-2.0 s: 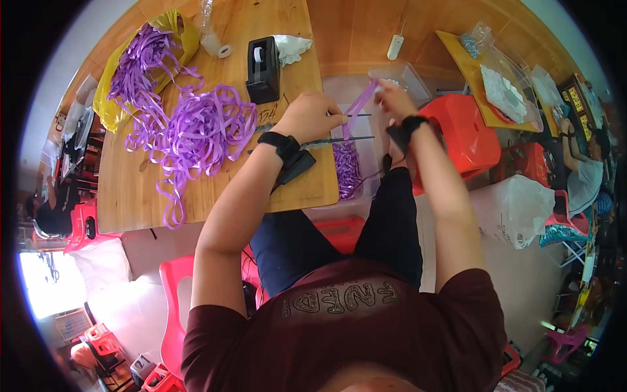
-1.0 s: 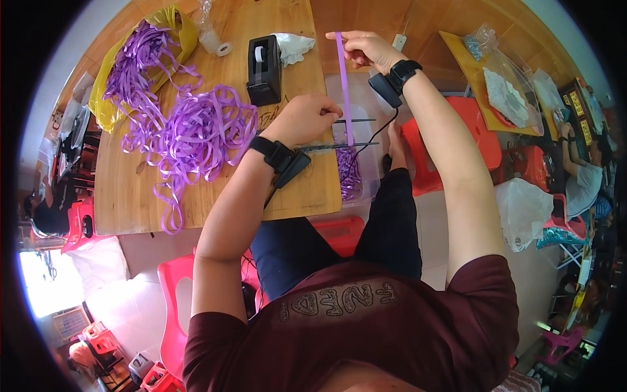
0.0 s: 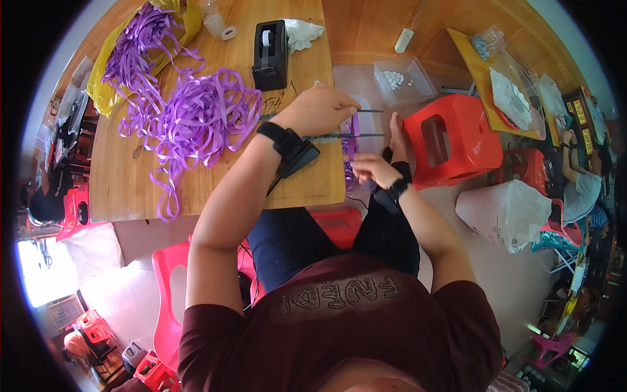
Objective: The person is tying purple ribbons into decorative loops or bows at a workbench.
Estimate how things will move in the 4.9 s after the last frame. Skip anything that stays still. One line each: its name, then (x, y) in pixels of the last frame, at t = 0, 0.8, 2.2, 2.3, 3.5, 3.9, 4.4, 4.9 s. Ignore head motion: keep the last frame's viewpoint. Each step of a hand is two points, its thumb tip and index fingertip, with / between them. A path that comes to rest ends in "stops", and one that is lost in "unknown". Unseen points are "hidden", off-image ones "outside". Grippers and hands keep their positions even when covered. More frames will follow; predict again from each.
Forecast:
purple ribbon strip: (354, 131) (363, 140) (357, 121) (357, 122) hidden (364, 122) stops
piece of clear tape: hidden hidden hidden hidden hidden (269, 35) (281, 84) (362, 112)
left hand: (351, 111)/(354, 108) (355, 102)/(352, 99) (357, 107)/(349, 106) (356, 107)/(349, 105) (359, 134)/(357, 149) (362, 139)/(362, 153) (368, 143)/(365, 156) (362, 141)/(360, 147)
right hand: (353, 163)/(344, 159) (375, 198)/(364, 174) (359, 134)/(349, 126) (358, 134)/(350, 129) (287, 48)/(291, 55) (269, 43)/(278, 47) (283, 86)/(290, 90) (365, 115)/(375, 117)

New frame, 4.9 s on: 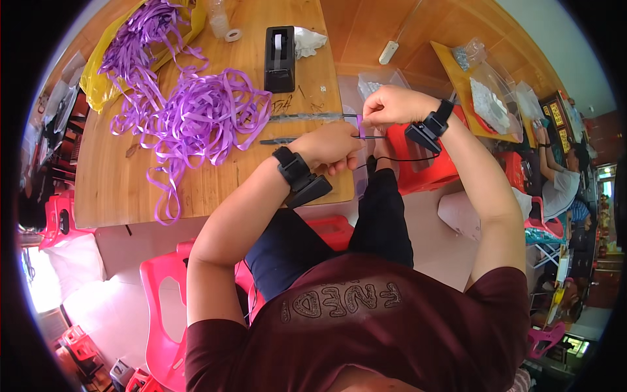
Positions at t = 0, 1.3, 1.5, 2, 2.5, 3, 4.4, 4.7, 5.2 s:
purple ribbon strip: (361, 127) (361, 128) (356, 131) (356, 132) (359, 131) (359, 128) (361, 131) (395, 138) hidden
left hand: (362, 145)/(359, 151) (361, 146)/(360, 148) (359, 145)/(358, 147) (359, 144)/(361, 148) (358, 145)/(359, 146) (359, 145)/(358, 147) (360, 142)/(361, 145) (319, 139)/(322, 126) (277, 111)/(274, 106)
right hand: (364, 121)/(372, 123) (388, 134)/(379, 131) (369, 129)/(355, 130) (352, 129)/(339, 129) (371, 111)/(351, 121) (360, 121)/(359, 129) (358, 124)/(347, 126) (400, 130)/(394, 127) (375, 145)/(379, 131)

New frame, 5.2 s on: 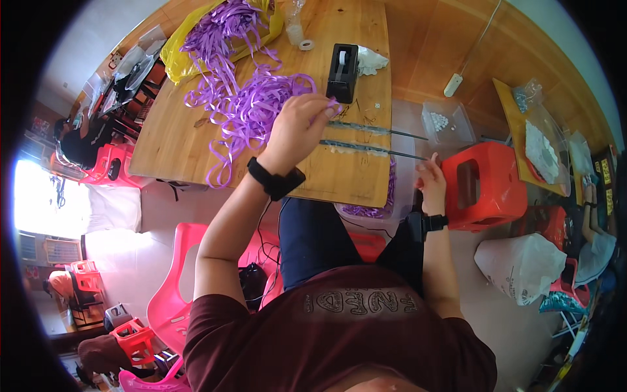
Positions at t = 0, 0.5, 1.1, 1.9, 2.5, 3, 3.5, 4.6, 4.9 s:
purple ribbon strip: (331, 104) (349, 159) (367, 200) (428, 148) (401, 151) (390, 179) stops
left hand: (331, 115)/(330, 111) (380, 237)/(375, 232) (291, 211)/(298, 230) (385, 258)/(398, 243) (399, 148)/(411, 133) (401, 152)/(405, 134) (380, 217)/(375, 216) (385, 211)/(384, 212) (375, 225)/(372, 224)
right hand: (421, 168)/(427, 156) (374, 196)/(373, 185) (425, 196)/(422, 182) (434, 149)/(430, 139) (399, 142)/(394, 134) (380, 194)/(377, 201) (377, 231)/(372, 235) (370, 239)/(368, 243) (376, 230)/(372, 227)

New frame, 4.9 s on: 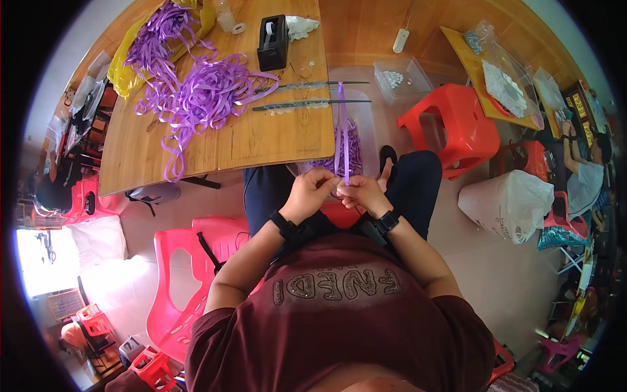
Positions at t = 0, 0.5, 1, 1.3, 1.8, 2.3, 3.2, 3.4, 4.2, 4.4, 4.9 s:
purple ribbon strip: (343, 135) (344, 137) (344, 139) (343, 141) (344, 141) (343, 139) (342, 130) (343, 136) (349, 149) (347, 145) (340, 76)
left hand: (336, 180)/(333, 180) (343, 191)/(342, 187) (346, 201)/(342, 199) (338, 204)/(338, 202) (342, 198)/(341, 194) (345, 153)/(342, 153) (342, 154)/(337, 156) (346, 161)/(342, 164) (352, 228)/(349, 223) (351, 223)/(349, 217) (326, 61)/(330, 49)
right hand: (342, 187)/(338, 186) (339, 195)/(338, 201) (343, 195)/(339, 199) (343, 189)/(342, 196) (342, 198)/(339, 203) (337, 200)/(339, 206) (339, 112)/(336, 109) (342, 106)/(340, 102) (349, 111)/(346, 114) (354, 139)/(344, 130) (344, 56)/(341, 52)

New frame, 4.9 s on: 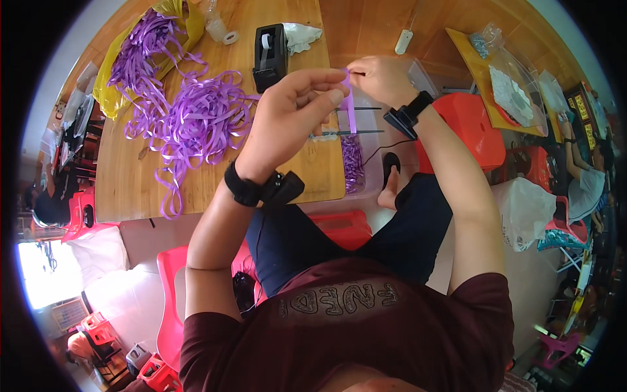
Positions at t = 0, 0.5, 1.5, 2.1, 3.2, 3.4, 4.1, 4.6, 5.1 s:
purple ribbon strip: (351, 106) (351, 123) (354, 124) (356, 150) (352, 106) (350, 106) (351, 123) stops
left hand: (339, 99)/(342, 80) (349, 107)/(348, 102) (348, 110)/(346, 107) (346, 107)/(341, 106) (336, 85)/(335, 91) (333, 83)/(331, 86) (347, 108)/(345, 106) (346, 109)/(345, 108) (350, 126)/(347, 139)
right hand: (352, 76)/(349, 71) (343, 105)/(351, 114) (340, 144)/(342, 150) (356, 206)/(351, 201) (355, 87)/(348, 72) (349, 87)/(342, 78) (360, 114)/(350, 107) (353, 135)/(347, 136) (356, 138)/(347, 144)

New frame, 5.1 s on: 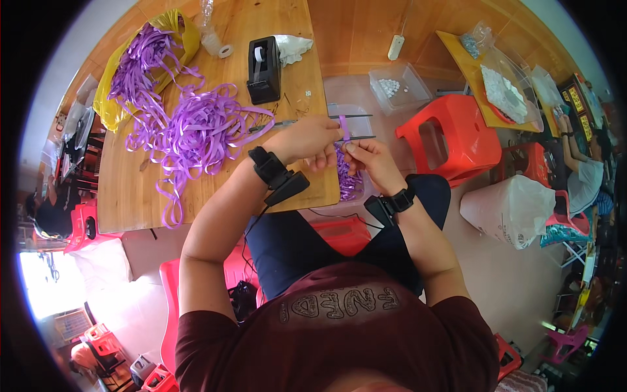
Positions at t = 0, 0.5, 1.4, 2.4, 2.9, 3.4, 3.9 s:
piece of clear tape: hidden hidden (267, 84) (346, 126) (346, 126) hidden hidden
left hand: (343, 134)/(341, 147) (344, 141)/(347, 151) (351, 148)/(353, 163) (344, 150)/(350, 150) stops
right hand: (349, 145)/(341, 152) (317, 92)/(315, 98) (267, 93)/(273, 99) (347, 127)/(357, 125) (356, 126)/(374, 119) (359, 131)/(346, 133) (375, 134)/(371, 135)

